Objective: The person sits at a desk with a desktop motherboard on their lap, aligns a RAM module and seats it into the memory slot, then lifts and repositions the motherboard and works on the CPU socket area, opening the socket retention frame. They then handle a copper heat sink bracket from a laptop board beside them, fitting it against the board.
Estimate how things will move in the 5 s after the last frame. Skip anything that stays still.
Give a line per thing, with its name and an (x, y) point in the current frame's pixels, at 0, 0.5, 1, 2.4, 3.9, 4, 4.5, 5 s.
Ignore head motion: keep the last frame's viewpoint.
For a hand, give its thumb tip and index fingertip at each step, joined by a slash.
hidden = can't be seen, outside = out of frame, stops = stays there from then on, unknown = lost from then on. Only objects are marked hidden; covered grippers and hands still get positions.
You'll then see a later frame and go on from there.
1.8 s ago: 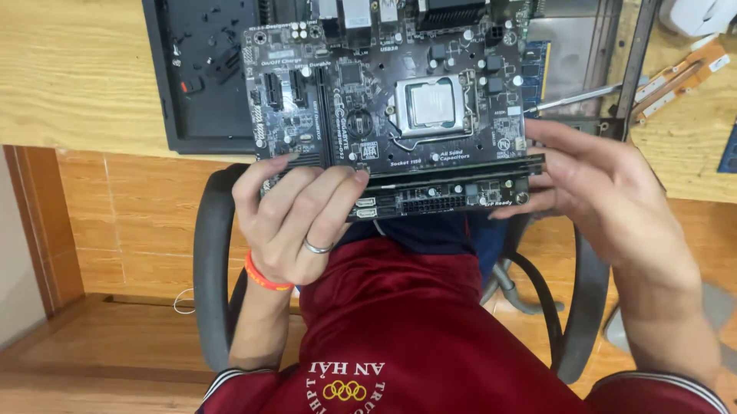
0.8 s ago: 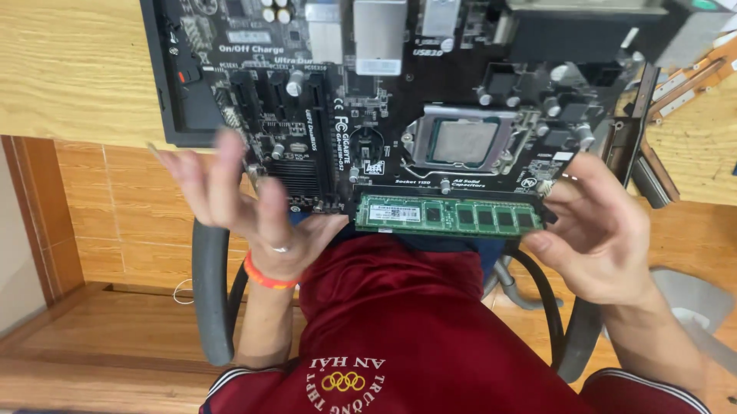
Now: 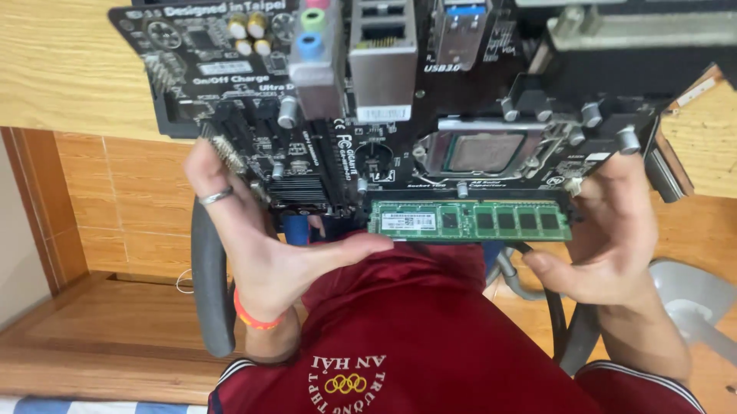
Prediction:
black Gigabyte desktop motherboard: (409, 127) (410, 134) (418, 143) (353, 130) (74, 85) (62, 89) (99, 97) (85, 92)
green desktop RAM module: (470, 221) (466, 221) (475, 219) (438, 211) (119, 52) (119, 53) (141, 62) (130, 61)
left hand: (382, 246)/(231, 134) (387, 244)/(235, 154) (386, 246)/(198, 169) (201, 181)/(224, 163) (92, 164)/(75, 159) (86, 170)/(52, 164) (67, 168)/(73, 140) (88, 155)/(61, 146)
right hand: (530, 248)/(580, 146) (521, 248)/(580, 144) (527, 240)/(594, 128) (495, 219)/(524, 108) (466, 172)/(447, 160) stops

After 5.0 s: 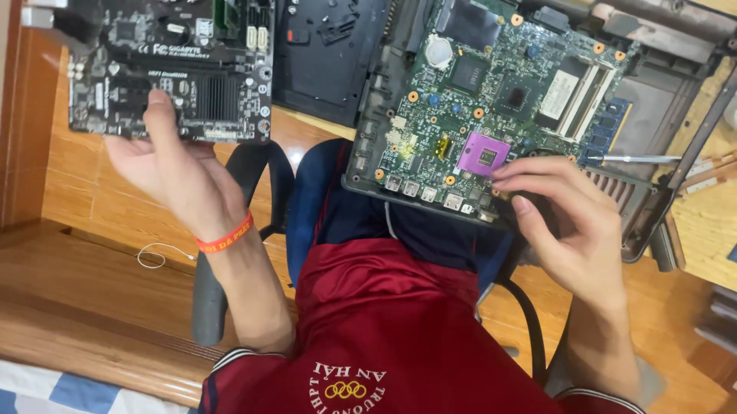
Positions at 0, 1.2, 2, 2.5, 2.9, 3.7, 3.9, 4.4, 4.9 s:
black Gigabyte desktop motherboard: (173, 34) (221, 63) (223, 56) (233, 92) (348, 108) (397, 119) (406, 115) (424, 105) (421, 105)
green desktop RAM module: (225, 17) hidden hidden (335, 37) (459, 62) (530, 87) (535, 88) (496, 76) (504, 81)
left hand: (158, 95)/(130, 80) (148, 144)/(184, 115) (195, 108)/(177, 83) (198, 170)/(151, 137) (297, 197)/(264, 166) (334, 196)/(305, 164) (342, 214)/(307, 155) (424, 227)/(383, 182) (425, 209)/(395, 175)
right hand: (517, 200)/(506, 186) (321, 134)/(292, 123) (327, 126)/(306, 123) (393, 157)/(375, 108) (464, 180)/(458, 140) (507, 197)/(509, 161) (511, 201)/(514, 170) (497, 183)/(496, 170) (484, 187)/(484, 173)

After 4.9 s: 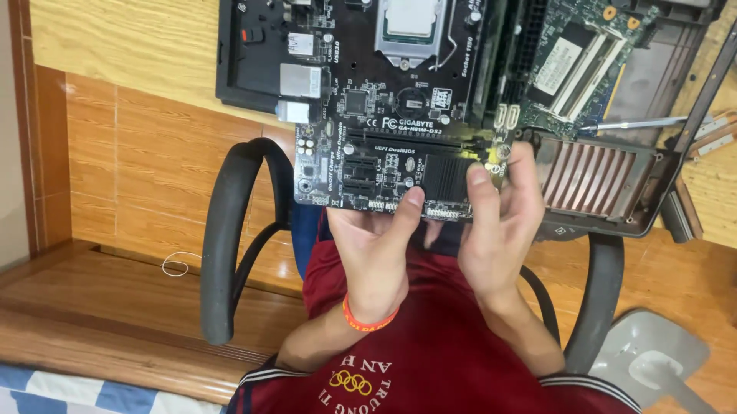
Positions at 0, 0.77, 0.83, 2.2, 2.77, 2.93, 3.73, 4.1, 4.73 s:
black Gigabyte desktop motherboard: (405, 86) (411, 79) (405, 80) outside outside outside outside outside outside
left hand: (420, 193)/(386, 161) (411, 191)/(384, 156) (402, 191)/(366, 151) (565, 29)/outside outside outside outside outside outside
right hand: (478, 165)/(477, 151) (483, 177)/(478, 148) (492, 187)/(473, 151) outside unknown

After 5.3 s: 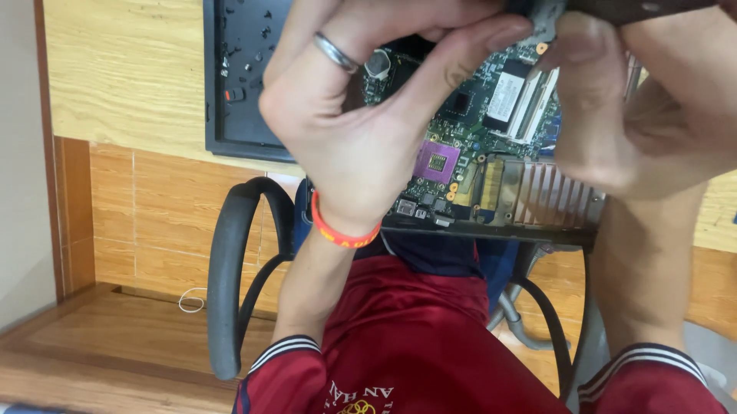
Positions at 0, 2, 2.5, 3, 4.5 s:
black Gigabyte desktop motherboard: (541, 14) (389, 83) (395, 138) (406, 145) (420, 139)
green desktop RAM module: hidden (484, 26) (483, 63) (488, 77) (493, 85)
left hand: (498, 28)/(464, 27) (291, 66)/(211, 7) (351, 184)/(354, 159) (358, 205)/(367, 174) (328, 191)/(324, 147)

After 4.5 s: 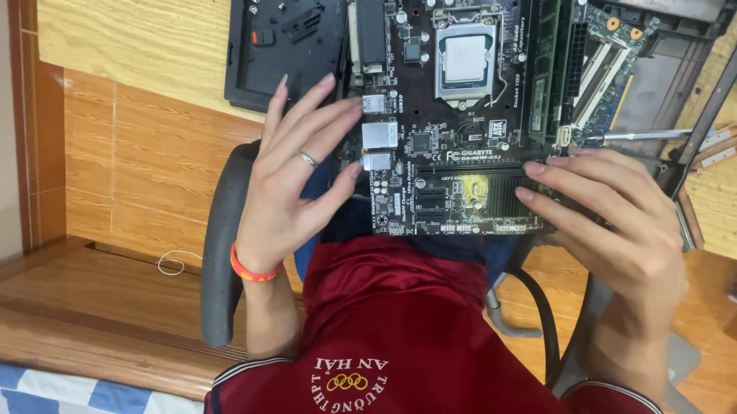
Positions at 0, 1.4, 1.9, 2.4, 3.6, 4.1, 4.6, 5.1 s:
black Gigabyte desktop motherboard: (461, 115) (448, 95) (448, 95) (455, 93) (424, 82) (427, 79) (432, 79) (437, 91)
green desktop RAM module: (548, 63) (521, 39) (521, 39) (531, 41) (493, 27) (500, 27) (508, 29) (513, 54)
small green wireless card with white label: hidden hidden hidden hidden hidden hidden (576, 34) (516, 185)
left hand: (355, 162)/(360, 111) (269, 58)/(257, 22) (360, 109)/outside (383, 101)/(339, 32) (357, 92)/(303, 20) (356, 89)/(304, 23) (356, 91)/(309, 23) (360, 96)/(312, 31)
right hand: (540, 217)/(524, 185) (685, 92)/(685, 64) (577, 137)/(654, 4) (567, 136)/outside unknown

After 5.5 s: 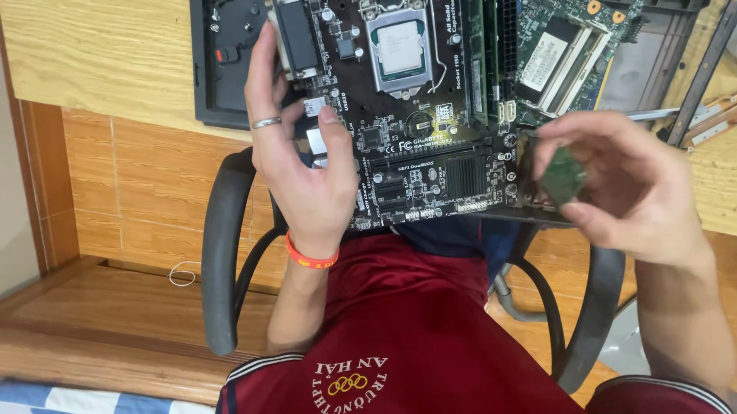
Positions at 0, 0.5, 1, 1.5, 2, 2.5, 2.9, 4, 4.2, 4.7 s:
black Gigabyte desktop motherboard: (403, 94) (405, 92) (405, 92) (410, 94) (406, 96) (408, 99) (404, 99) (396, 85) (393, 86) (373, 80)
green desktop RAM module: (477, 58) (478, 61) (478, 61) (482, 60) (479, 62) (480, 60) outside outside outside outside
small green wireless card with white label: (563, 176) (556, 152) (574, 99) (564, 100) (564, 100) hidden hidden hidden hidden hidden
left hand: (327, 107)/(270, 52) (447, 188)/(439, 150) (413, 200)/(407, 180) (436, 200)/(445, 186) (436, 199)/(434, 186) (339, 135)/(313, 72) (338, 130)/(307, 59) (311, 121)/(280, 60) (299, 122)/(280, 58) (260, 153)/(255, 72)
right hand: (559, 207)/(553, 139) (547, 179)/(558, 135) (561, 135)/(586, 83) (514, 157)/(513, 136) (505, 159)/(507, 140) (492, 144)/(497, 128) (418, 112)/(406, 87) (358, 73)/(334, 14) (339, 72)/(319, 18) (326, 53)/(312, 8)

